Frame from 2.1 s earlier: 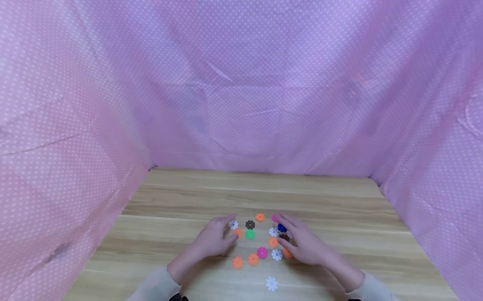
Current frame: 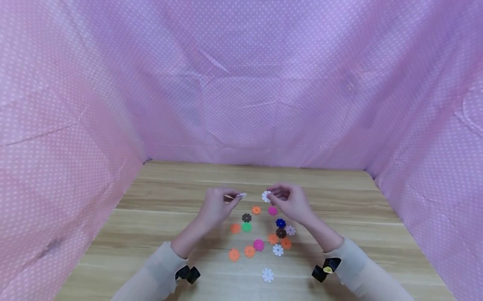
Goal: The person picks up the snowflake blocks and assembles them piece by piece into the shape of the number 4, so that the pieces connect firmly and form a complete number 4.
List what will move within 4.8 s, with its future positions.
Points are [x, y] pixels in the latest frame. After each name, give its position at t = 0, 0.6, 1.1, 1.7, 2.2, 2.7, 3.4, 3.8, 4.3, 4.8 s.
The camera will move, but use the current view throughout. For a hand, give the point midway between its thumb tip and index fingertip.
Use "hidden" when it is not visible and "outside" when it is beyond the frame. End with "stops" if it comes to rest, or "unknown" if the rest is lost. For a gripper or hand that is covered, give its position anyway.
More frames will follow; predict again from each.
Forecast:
white snowflake block: [241, 196] [246, 196] [249, 197] [252, 196] [237, 188] [237, 189] [240, 188] [241, 187] [245, 186] [246, 187]
white snowflake block: [266, 196] [256, 195] [256, 197] [259, 195] [246, 187] [246, 188] [249, 188] [250, 187] stops
pink snowflake block: [259, 245] [259, 245] [259, 245] [259, 245] [259, 245] [259, 245] [258, 242] [266, 221] [273, 187] [266, 185]
left hand: [241, 199] [245, 198] [248, 199] [252, 199] [238, 191] [237, 191] [240, 190] [241, 189] [245, 189] [246, 189]
right hand: [265, 197] [255, 193] [254, 195] [257, 192] [260, 217] [256, 245] [255, 246] [262, 228] [269, 190] [264, 186]

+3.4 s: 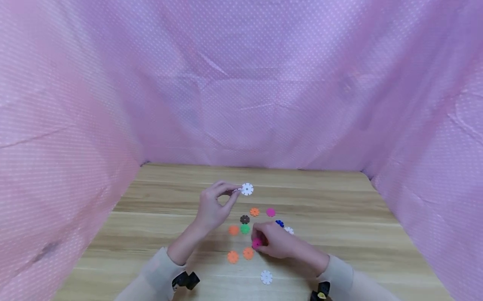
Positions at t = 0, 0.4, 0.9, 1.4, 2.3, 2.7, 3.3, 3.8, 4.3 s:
pink snowflake block: [257, 243] [265, 223] [271, 188] [264, 185] stops
right hand: [253, 248] [260, 230] [267, 192] [262, 187] [260, 192] [260, 192] [261, 188] [269, 207] [272, 225]

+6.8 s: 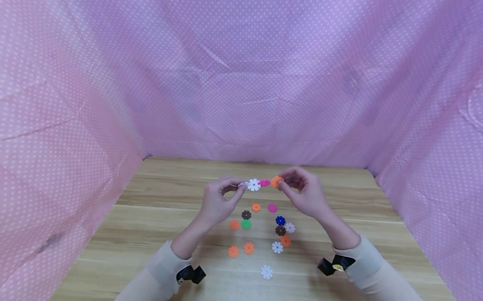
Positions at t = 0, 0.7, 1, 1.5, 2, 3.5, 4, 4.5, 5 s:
blue snowflake block: [280, 221] [280, 221] [280, 221] [280, 221] [280, 221] [279, 220] [281, 210] [287, 186] [286, 181]
right hand: [278, 182] [275, 182] [274, 184] [274, 184] [281, 191] [278, 224] [278, 214] [286, 187] [287, 182]

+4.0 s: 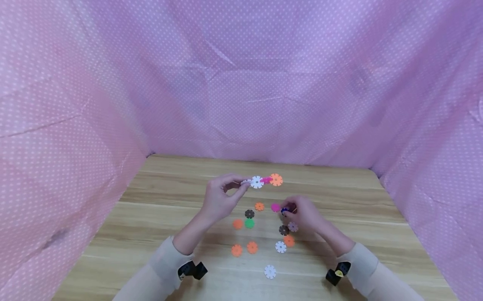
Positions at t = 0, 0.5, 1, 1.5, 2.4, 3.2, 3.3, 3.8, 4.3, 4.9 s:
blue snowflake block: [285, 210] [291, 186] [291, 180] [289, 181] [286, 179] [285, 174] stops
right hand: [281, 213] [290, 186] [292, 181] [289, 182] [284, 182] [287, 186] [287, 188] [291, 195] [294, 205] [292, 217]

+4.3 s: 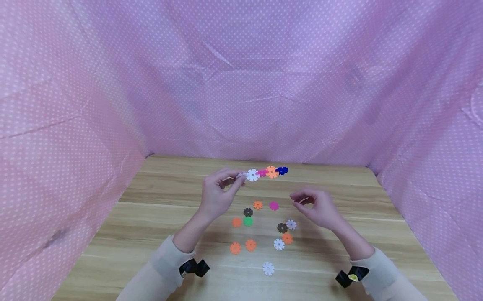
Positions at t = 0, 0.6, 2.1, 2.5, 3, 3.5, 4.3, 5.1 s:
white snowflake block: [291, 225] [291, 225] [292, 205] [298, 186] [301, 175] [298, 173] [287, 172] [290, 173]
right hand: [292, 203] [290, 215] [290, 208] [296, 187] [300, 174] [298, 170] [288, 171] [290, 172]

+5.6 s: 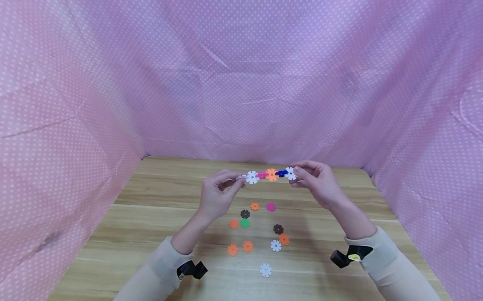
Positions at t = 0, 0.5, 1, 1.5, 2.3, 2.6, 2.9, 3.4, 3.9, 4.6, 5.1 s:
orange snowflake block: [284, 239] [284, 239] [284, 239] [284, 239] [284, 239] [284, 239] [283, 239] [285, 238] [300, 210] [308, 186] [312, 169]
right hand: [291, 169] [295, 176] [294, 192] [291, 209] [284, 227] [283, 234] [280, 241] [281, 242] [298, 215] [309, 187] [316, 169]

